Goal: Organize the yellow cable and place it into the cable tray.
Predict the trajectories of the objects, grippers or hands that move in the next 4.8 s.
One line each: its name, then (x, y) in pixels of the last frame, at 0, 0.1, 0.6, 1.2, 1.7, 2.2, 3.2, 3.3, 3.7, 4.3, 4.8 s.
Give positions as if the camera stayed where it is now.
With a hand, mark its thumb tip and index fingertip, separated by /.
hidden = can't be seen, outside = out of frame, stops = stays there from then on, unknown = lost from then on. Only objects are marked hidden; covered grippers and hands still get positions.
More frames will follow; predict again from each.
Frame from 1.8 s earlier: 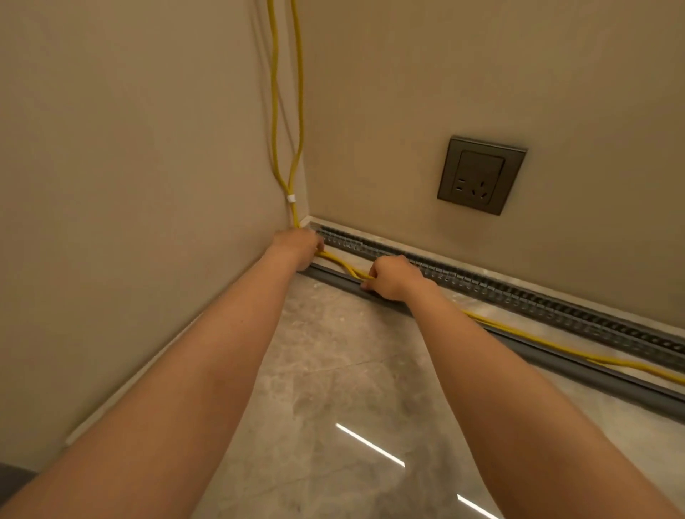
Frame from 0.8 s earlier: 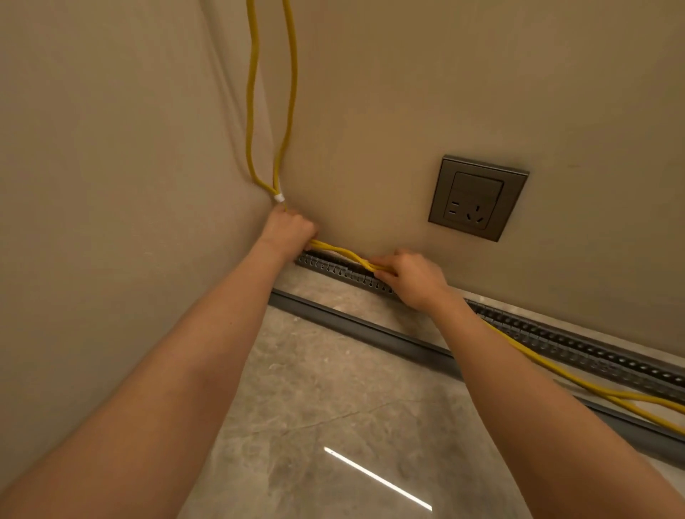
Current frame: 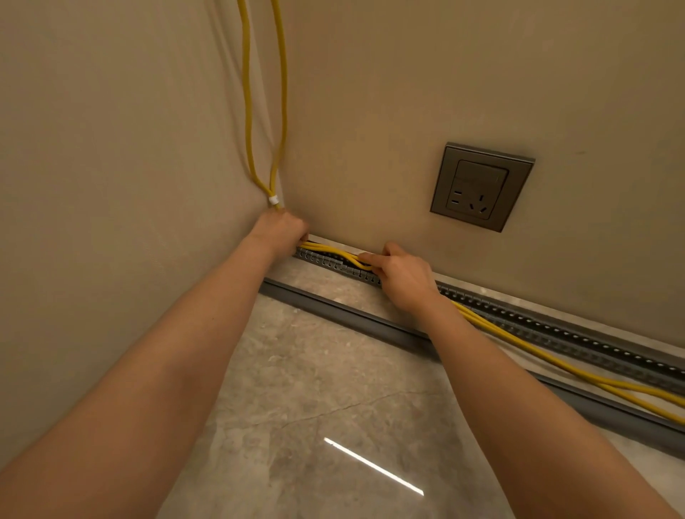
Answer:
yellow cable: (342, 254) (342, 254) (344, 261) (360, 268) (392, 274) (416, 283) (449, 293) (452, 293) (475, 300) (484, 307) (509, 318)
left hand: (297, 234)/(306, 232) (314, 243)/(318, 234) (320, 260)/(326, 244) (309, 258)/(303, 227) (373, 275)/(384, 250) (374, 278)/(388, 254) (430, 318)/(430, 270) (431, 317)/(429, 269) (433, 320)/(428, 269) (443, 321)/(457, 278) (487, 339)/(492, 302)
right hand: (375, 262)/(357, 246) (375, 262)/(357, 247) (381, 272)/(359, 250) (394, 285)/(372, 258) (405, 276)/(394, 272) (447, 306)/(433, 281) (465, 302)/(457, 277) (476, 310)/(464, 284) (516, 318)/(505, 300) (520, 312)/(510, 303) (550, 338)/(514, 300)

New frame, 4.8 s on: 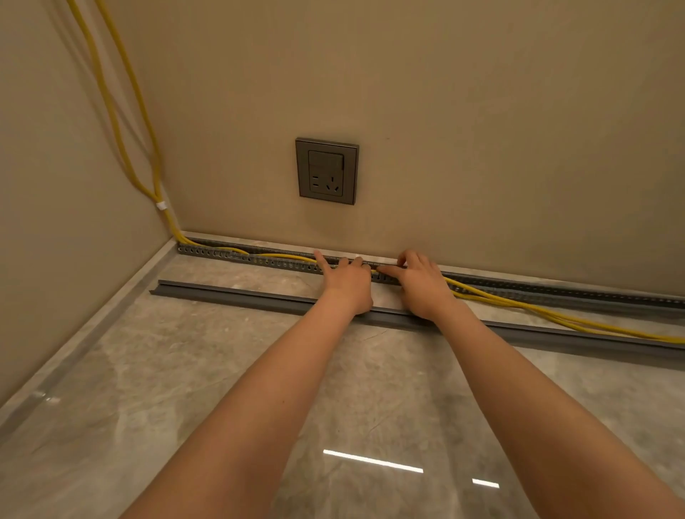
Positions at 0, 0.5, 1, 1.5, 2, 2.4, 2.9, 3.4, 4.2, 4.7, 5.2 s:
yellow cable: (375, 272) (389, 270) (386, 269) (330, 265) (359, 269) (359, 269) (378, 268) (403, 273) (387, 270) (398, 271) (418, 272)
left hand: (361, 291)/(365, 264) (352, 290)/(350, 245) (328, 283)/(310, 255) (303, 284)/(278, 254) (281, 280)/(274, 247) (254, 275)/(245, 253) (296, 284)/(297, 259) (303, 280)/(296, 261) (354, 283)/(356, 268) (354, 288)/(359, 264) (395, 281)/(399, 260)
right hand: (405, 281)/(379, 258) (442, 288)/(423, 264) (432, 279)/(406, 258) (361, 285)/(355, 268) (287, 286)/(296, 258) (289, 286)/(296, 260) (315, 285)/(310, 259) (356, 286)/(344, 259) (416, 280)/(406, 259) (446, 270)/(430, 266) (444, 282)/(426, 264)

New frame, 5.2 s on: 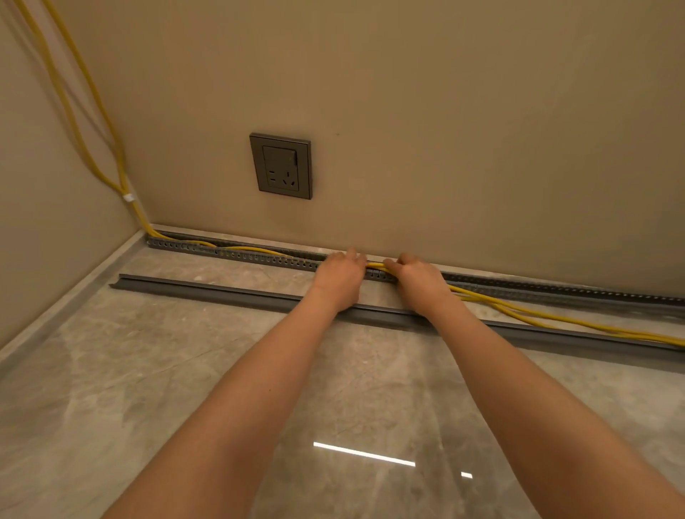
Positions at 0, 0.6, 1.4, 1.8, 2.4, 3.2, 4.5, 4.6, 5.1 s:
yellow cable: (376, 265) (405, 266) (389, 270) (451, 280) (494, 282) (508, 284) (535, 294) (468, 285) (575, 297)
left hand: (351, 273)/(358, 253) (376, 288)/(379, 258) (420, 297)/(419, 271) (421, 298)/(415, 274) (473, 303)/(465, 278) (472, 301)/(462, 292) (517, 304)/(508, 295) (524, 304)/(513, 293) (547, 300)/(537, 296)
right hand: (400, 275)/(385, 257) (434, 270)/(429, 261) (442, 297)/(428, 271) (494, 295)/(473, 275) (513, 304)/(479, 272) (550, 286)/(535, 281) (563, 294)/(542, 285) (559, 295)/(540, 284) (607, 309)/(595, 298)

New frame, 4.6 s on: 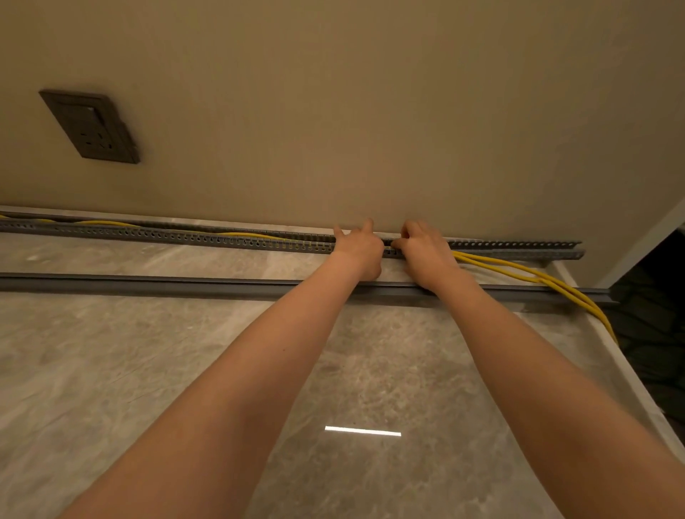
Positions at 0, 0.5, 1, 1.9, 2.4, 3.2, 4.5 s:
yellow cable: (321, 244) (419, 248) (428, 247) (492, 250) (515, 254) (525, 247) (565, 249)
gray slotted cable tray: (257, 242) (257, 242) (257, 242) (257, 242) (257, 242) (257, 242) (363, 253)
left hand: (370, 258)/(369, 250) (388, 252)/(386, 250) (398, 255)/(394, 250) (446, 251)/(443, 242) (488, 242)/(492, 240) (496, 244)/(496, 243) (530, 252)/(547, 241)
right hand: (407, 247)/(395, 239) (449, 257)/(441, 247) (465, 245)/(451, 237) (544, 258)/(529, 248) (544, 260)/(531, 248) (553, 251)/(548, 252) (596, 258)/(590, 241)

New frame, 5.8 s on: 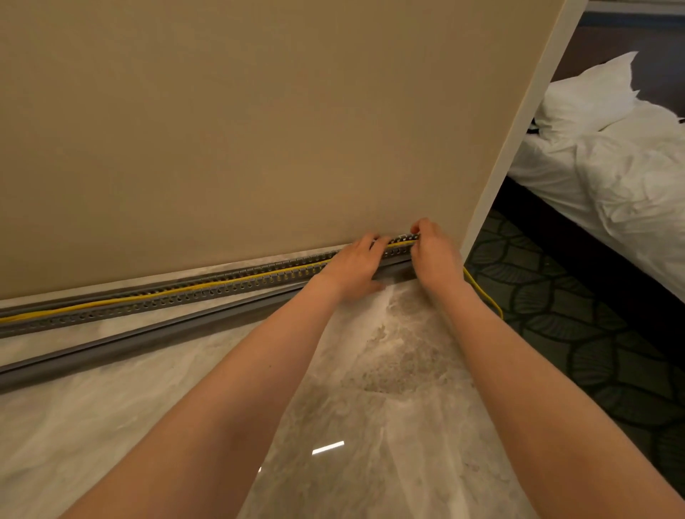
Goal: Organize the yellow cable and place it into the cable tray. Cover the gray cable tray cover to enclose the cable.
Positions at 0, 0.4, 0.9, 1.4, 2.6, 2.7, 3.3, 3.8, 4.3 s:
yellow cable: (399, 244) (383, 246) (506, 392) stops
gray slotted cable tray: (203, 289) (192, 287) (192, 287) (192, 287) (192, 287) (192, 287) (192, 287) (204, 296) (222, 293)
long gray tray cover: (203, 323) (203, 323) (162, 325) (211, 297) (231, 290) (231, 288) (238, 281) (246, 280) (270, 273)
left hand: (384, 283)/(386, 235) (344, 279)/(355, 261) (337, 262)/(350, 259) (338, 260)/(351, 251) (346, 270)/(366, 218) (346, 270)/(365, 219) (344, 266)/(362, 224) (384, 256)/(378, 239) (401, 247)/(397, 239)
right hand: (420, 242)/(415, 231) (404, 245)/(410, 241) (405, 279)/(400, 244) (414, 260)/(415, 226) (407, 246)/(404, 228) (407, 247)/(403, 230) (406, 253)/(405, 243) (406, 255)/(406, 245) (419, 257)/(421, 238)

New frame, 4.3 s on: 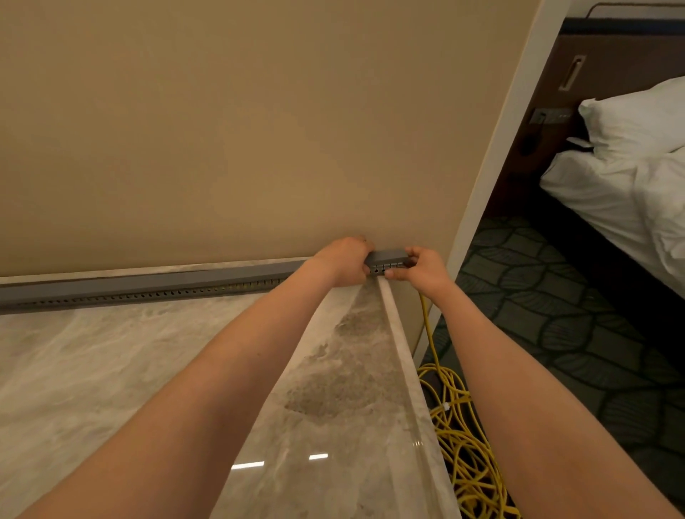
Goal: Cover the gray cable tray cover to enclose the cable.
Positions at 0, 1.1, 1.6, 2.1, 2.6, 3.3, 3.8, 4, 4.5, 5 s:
gray slotted cable tray: (198, 291) (205, 291) (202, 290) (198, 289) (194, 290) (186, 290) (174, 292) stops
left hand: (365, 264)/(366, 256) (381, 265)/(378, 265) (368, 262)/(364, 261) (386, 264)/(369, 260) (385, 264)/(376, 259) (373, 266)/(371, 254) (355, 271)/(347, 257) (350, 271)/(353, 254) (348, 270)/(351, 254) (357, 265)/(347, 259)
right hand: (385, 276)/(396, 257) (387, 275)/(394, 259) (390, 271)/(394, 258) (393, 272)/(403, 261) (390, 268)/(391, 260) (379, 264)/(382, 251) (377, 263)/(381, 258) (378, 263)/(366, 253) (372, 263)/(364, 251) (372, 268)/(362, 251)

